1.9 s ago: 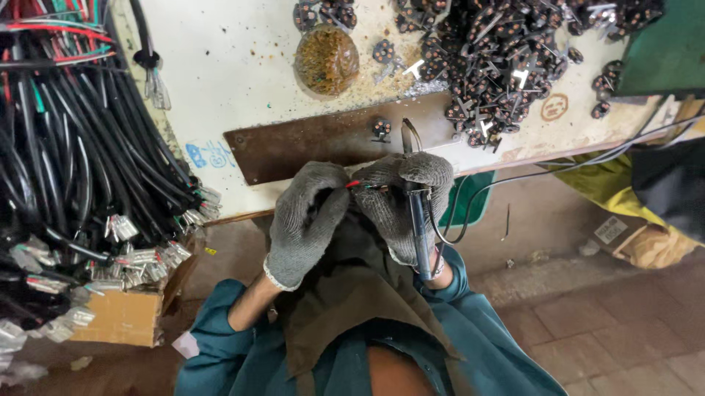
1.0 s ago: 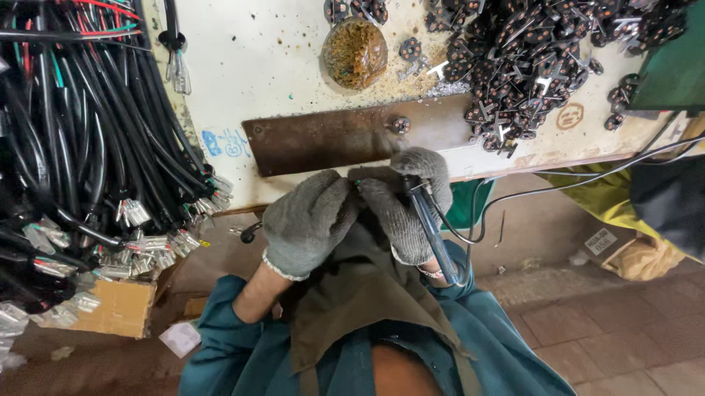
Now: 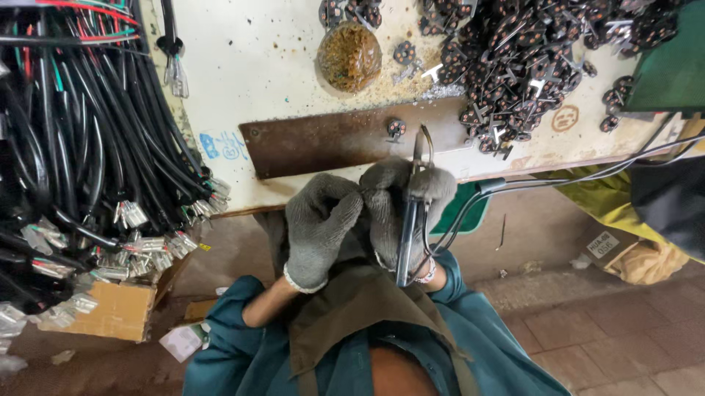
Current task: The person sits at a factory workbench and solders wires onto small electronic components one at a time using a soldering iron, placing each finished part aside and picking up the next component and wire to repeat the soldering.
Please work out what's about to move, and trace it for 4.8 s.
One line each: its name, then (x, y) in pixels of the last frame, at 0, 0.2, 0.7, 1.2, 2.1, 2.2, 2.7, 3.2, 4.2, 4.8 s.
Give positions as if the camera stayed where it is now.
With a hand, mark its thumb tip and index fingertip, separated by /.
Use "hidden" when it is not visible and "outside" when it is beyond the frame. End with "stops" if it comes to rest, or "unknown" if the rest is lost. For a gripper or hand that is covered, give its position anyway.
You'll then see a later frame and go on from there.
soldering iron with blue handle: (413, 209) (420, 196) (422, 180) (403, 180) (415, 207) (416, 206) (420, 207) (414, 208) (417, 201) (410, 203)
black cable with red and green wire ends: (336, 198) (333, 191) (311, 108) (311, 173) (291, 181) (292, 182) (291, 182) (292, 180) (288, 174) (287, 174)
small round black component with metal tab: (395, 128) (395, 128) (397, 131) (364, 141) (368, 139) stops
left hand: (355, 198)/(355, 195) (355, 191)/(355, 183) (334, 88)/(326, 91) (354, 150)/(346, 145) (363, 150)/(355, 149) (362, 153)/(355, 150) (360, 158)/(355, 147) (362, 146)/(354, 143) (364, 150)/(360, 137) (366, 154)/(360, 141)
right hand: (369, 184)/(393, 178) (367, 181)/(385, 176) (389, 152)/(420, 150) (370, 174)/(398, 154) (391, 185)/(389, 179) (395, 185)/(396, 180) (397, 185)/(396, 180) (390, 186)/(388, 177) (396, 183)/(396, 171) (385, 187)/(385, 177)

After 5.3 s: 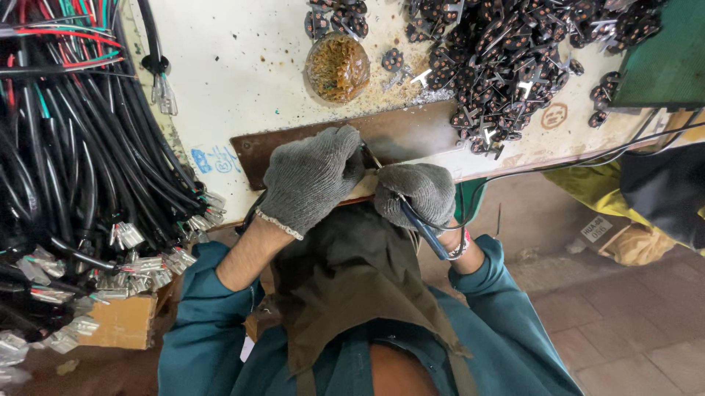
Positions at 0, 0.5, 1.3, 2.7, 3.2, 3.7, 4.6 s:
soldering iron with blue handle: (404, 204) (408, 205) (436, 182) (375, 213) (406, 202) (396, 208) (405, 210)
black cable with red and green wire ends: (281, 184) (282, 183) (280, 183) (309, 180) (329, 175) (314, 185) (320, 189)
small round black component with metal tab: (361, 146) (362, 146) (361, 145) (359, 141) (357, 141) (335, 153) (344, 164)
left hand: (355, 157)/(350, 144) (359, 161)/(350, 145) (358, 164)/(350, 150) (354, 147)/(343, 146) (359, 148)/(342, 154) (331, 188)/(337, 174) (343, 197)/(343, 184)
right hand: (384, 183)/(383, 178) (383, 187)/(384, 181) (412, 168)/(409, 168) (361, 194)/(357, 183) (364, 181)/(381, 176) (353, 192)/(357, 185) (358, 190)/(363, 190)

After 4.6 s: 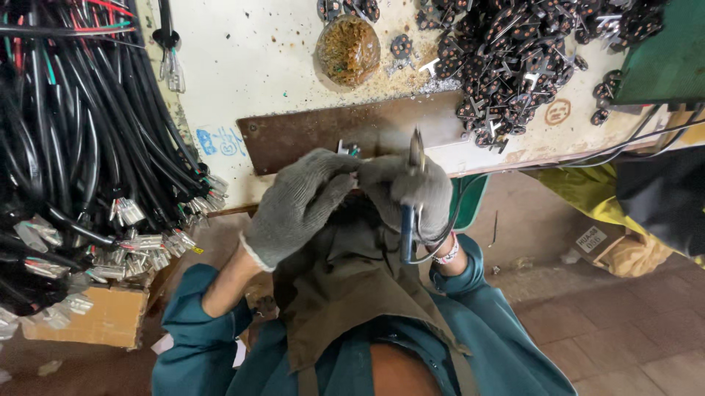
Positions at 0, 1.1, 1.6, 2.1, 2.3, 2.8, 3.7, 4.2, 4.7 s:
soldering iron with blue handle: (410, 200) (415, 179) (422, 187) (439, 181) (444, 176) (438, 175) (405, 178) stops
black cable with red and green wire ends: (325, 176) (328, 178) (330, 181) (335, 167) (284, 131) (301, 103) (291, 178) stops
small round black component with metal tab: (350, 151) (347, 143) (353, 151) (361, 140) (299, 87) (306, 54) (361, 143) stops
left hand: (349, 184)/(349, 170) (351, 174)/(347, 166) (352, 176)/(349, 170) (355, 160)/(350, 150) (318, 114)/(311, 107) (344, 77)/(331, 74) (354, 154)/(349, 146) stops
right hand: (363, 179)/(368, 179) (363, 175)/(368, 166) (365, 185)/(381, 160) (394, 166)/(405, 146) (401, 156)/(417, 144) (397, 154)/(396, 143) (370, 161)/(381, 146) (364, 170)/(387, 144) (364, 167)/(382, 143)

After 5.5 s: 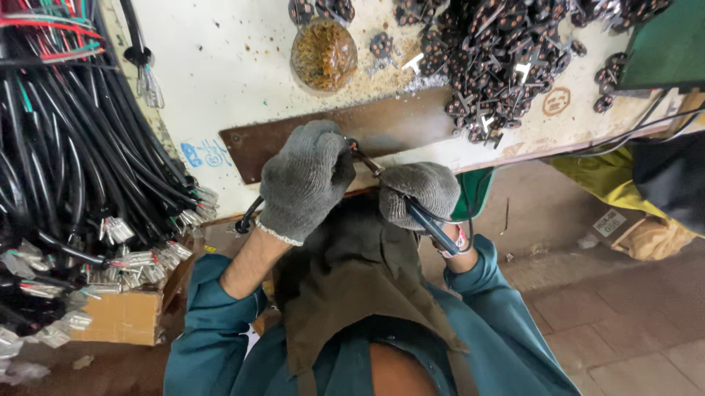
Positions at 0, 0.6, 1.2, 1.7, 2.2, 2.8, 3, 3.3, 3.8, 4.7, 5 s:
soldering iron with blue handle: (410, 202) (399, 209) (404, 204) (405, 207) (405, 201) (468, 218) (456, 185) (454, 147) (407, 169) (429, 172) (425, 164)
black cable with red and green wire ends: (281, 183) (279, 184) (279, 185) (279, 187) (281, 184) (260, 188) (256, 186) (252, 186) (253, 185) (265, 183) (275, 182)
small round black component with metal tab: (351, 144) (351, 145) (352, 144) (352, 145) (353, 147) (331, 147) (324, 145) (325, 146) (322, 145) (338, 140) (348, 140)
left hand: (344, 154)/(340, 146) (346, 165)/(344, 149) (347, 167)/(344, 149) (349, 171)/(345, 154) (346, 171)/(342, 152) (329, 161)/(325, 152) (317, 157)/(311, 157) (322, 158)/(312, 157) (314, 150)/(312, 153) (326, 147)/(325, 148) (339, 148)/(337, 149)
right hand: (387, 186)/(387, 178) (378, 203)/(377, 183) (382, 188)/(381, 179) (381, 180)/(385, 183) (382, 187)/(382, 177) (422, 182)/(428, 187) (412, 148)/(430, 148) (412, 111)/(433, 107) (393, 154)/(399, 137) (405, 160)/(410, 145) (421, 176)/(424, 166)

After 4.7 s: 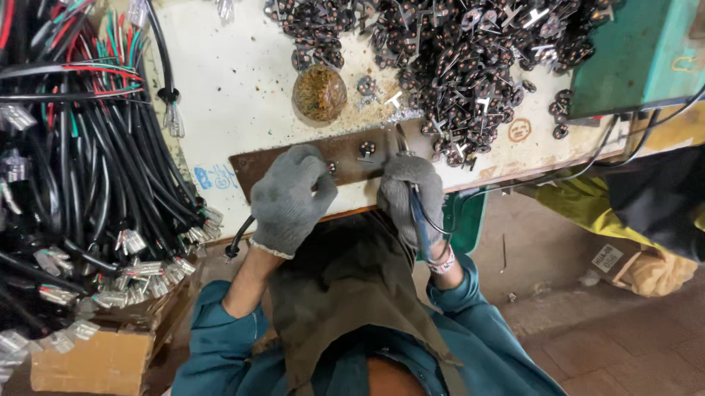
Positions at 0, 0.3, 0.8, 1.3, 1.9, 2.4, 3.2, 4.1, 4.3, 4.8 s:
soldering iron with blue handle: (414, 196) (413, 194) (378, 194) (406, 189) (414, 183) (407, 184) (401, 184) (396, 223) (393, 230) (438, 201)
black cable with red and green wire ends: (267, 206) (276, 204) (280, 207) (300, 202) hidden hidden hidden hidden hidden hidden
small round black component with metal tab: (332, 167) (341, 168) (345, 175) (348, 184) hidden hidden hidden hidden hidden hidden
black cable with red and green wire ends: hidden hidden hidden hidden hidden hidden hidden (202, 210) (251, 208) (332, 219)
left hand: (322, 174)/(320, 174) (333, 175)/(331, 174) (342, 189)/(337, 173) (304, 214)/(299, 193) (301, 186)/(299, 167) (169, 160)/(134, 146) (136, 161)/(117, 168) (224, 203)/(250, 186) (239, 198)/(272, 201) (323, 232)/(329, 222)
right hand: (392, 185)/(396, 173) (410, 205)/(413, 196) (358, 172)/(373, 163) (369, 165)/(396, 150) (387, 159)/(406, 151) (376, 159)/(395, 153) (371, 159)/(387, 149) (432, 199)/(409, 175) (383, 215)/(378, 186) (393, 173)/(375, 166)

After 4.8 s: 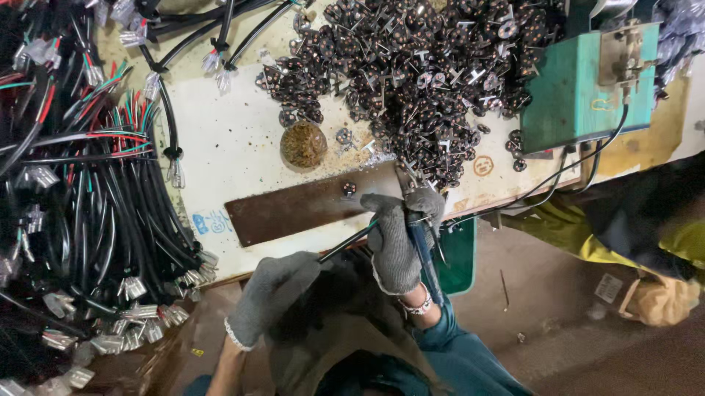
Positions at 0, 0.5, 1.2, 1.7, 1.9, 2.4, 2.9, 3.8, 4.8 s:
soldering iron with blue handle: (419, 236) (394, 255) (376, 236) (403, 259) (390, 237) (386, 243) (387, 247) (392, 241) (384, 231)
small round black component with metal tab: (349, 189) (349, 189) (349, 189) (349, 189) (349, 189) (349, 189) (349, 189) (349, 189) (354, 208)
black cable with red and green wire ends: (322, 260) (294, 248) (300, 243) (293, 243) (299, 242) (303, 247) (315, 257) (298, 248) (290, 230)
left hand: (314, 273)/(319, 263) (309, 247)/(307, 242) (314, 240)/(311, 233) (307, 231)/(304, 225) (314, 234)/(312, 228) (318, 239)/(315, 231) (323, 242)/(329, 258) (319, 236)/(313, 230) (309, 216)/(303, 218)
right hand: (375, 213)/(359, 208) (351, 250)/(362, 247) (347, 221)/(344, 214) (377, 228)/(373, 233) (359, 221)/(366, 215) (337, 241)/(338, 228) (346, 252)/(370, 225) (350, 221)/(367, 216) (349, 222)/(361, 203)

